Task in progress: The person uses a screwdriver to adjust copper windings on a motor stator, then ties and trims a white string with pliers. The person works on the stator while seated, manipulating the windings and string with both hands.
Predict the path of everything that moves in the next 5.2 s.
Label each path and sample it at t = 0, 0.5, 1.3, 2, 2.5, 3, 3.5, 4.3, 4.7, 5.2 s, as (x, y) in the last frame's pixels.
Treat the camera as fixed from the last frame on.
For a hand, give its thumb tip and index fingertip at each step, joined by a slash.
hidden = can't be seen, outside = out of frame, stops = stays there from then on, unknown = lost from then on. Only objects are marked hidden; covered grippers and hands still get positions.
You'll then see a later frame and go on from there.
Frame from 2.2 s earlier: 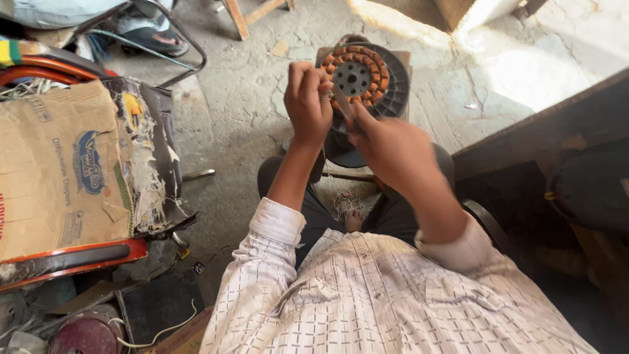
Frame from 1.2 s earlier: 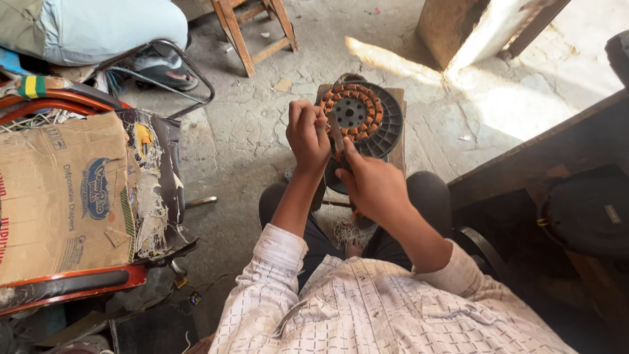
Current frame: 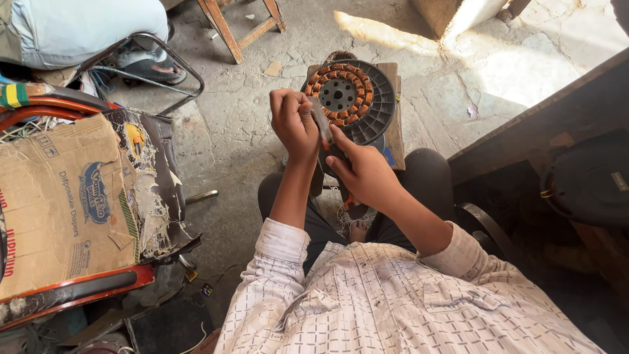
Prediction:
orange and black utility knife: (329, 149) (336, 148) (341, 140) (359, 132) (350, 135) (335, 129) (339, 134) (341, 136) (329, 137) (324, 142)
left hand: (305, 96)/(304, 105) (306, 96)/(307, 104) (292, 109)/(293, 111) (319, 93)/(314, 97) (316, 96)/(312, 101) (318, 96)/(315, 103) (322, 99)/(317, 105) (327, 101)/(320, 106) (320, 104)/(318, 108) (315, 107)/(310, 113)
right hand: (329, 161)/(332, 125) (337, 165)/(337, 126) (346, 161)/(340, 123) (365, 154)/(358, 115) (355, 152)/(345, 118) (345, 145)/(336, 106) (345, 152)/(334, 110) (341, 152)/(336, 113) (335, 151)/(334, 110) (332, 153)/(328, 114)

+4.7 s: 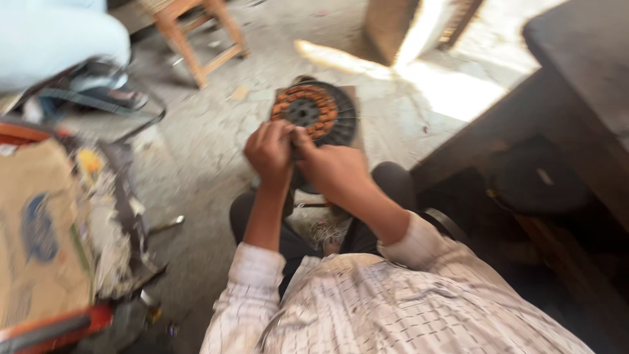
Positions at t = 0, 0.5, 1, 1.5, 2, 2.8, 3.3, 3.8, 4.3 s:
orange and black utility knife: (298, 154) (294, 159) (334, 149) (361, 175) (321, 149) (313, 148) (324, 155) (311, 148) (318, 153)
right hand: (305, 167)/(301, 129) (302, 170)/(295, 133) (339, 169)/(340, 138) (364, 188)/(352, 172) (334, 168)/(320, 132) (323, 168)/(314, 134) (332, 171)/(320, 135) stops

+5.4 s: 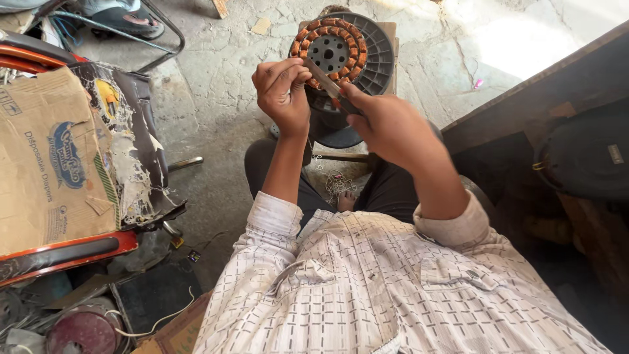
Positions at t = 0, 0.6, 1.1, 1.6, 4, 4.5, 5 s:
copper-wound motor stator: (328, 54) (328, 54) (328, 54) (328, 54) hidden hidden (343, 55)
orange and black utility knife: (339, 99) (338, 99) (341, 102) (339, 100) (425, 154) (413, 164) (406, 165)
left hand: (310, 68)/(305, 67) (313, 70)/(308, 69) (314, 69)/(309, 69) (317, 72)/(317, 71) unknown
right hand: (351, 118)/(342, 81) (355, 121)/(348, 89) (353, 121)/(343, 87) (351, 123)/(342, 89) (419, 163)/(427, 139) (407, 173)/(413, 150) (399, 175)/(405, 152)

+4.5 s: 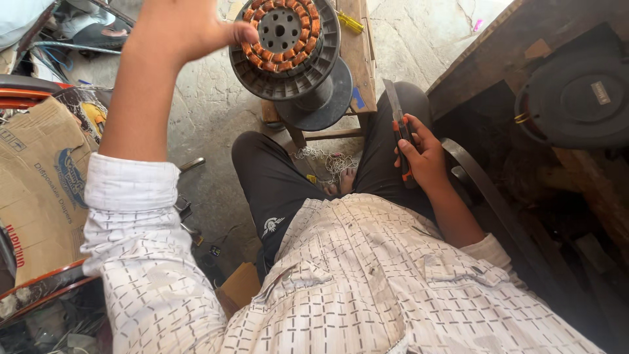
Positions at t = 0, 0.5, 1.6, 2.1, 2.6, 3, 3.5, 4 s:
copper-wound motor stator: hidden (285, 35) (262, 48) (261, 52) (269, 52) (272, 48) stops
orange and black utility knife: (400, 133) (393, 135) (367, 53) (366, 60) (364, 66) (364, 66) hidden hidden
yellow-handled screwdriver: (350, 22) (350, 22) (350, 22) (347, 19) (338, 18) (330, 17) (350, 11) outside
right hand: (400, 142)/(404, 116) (394, 145)/(397, 119) (352, 59)/(367, 25) (334, 36)/(329, 20) unknown

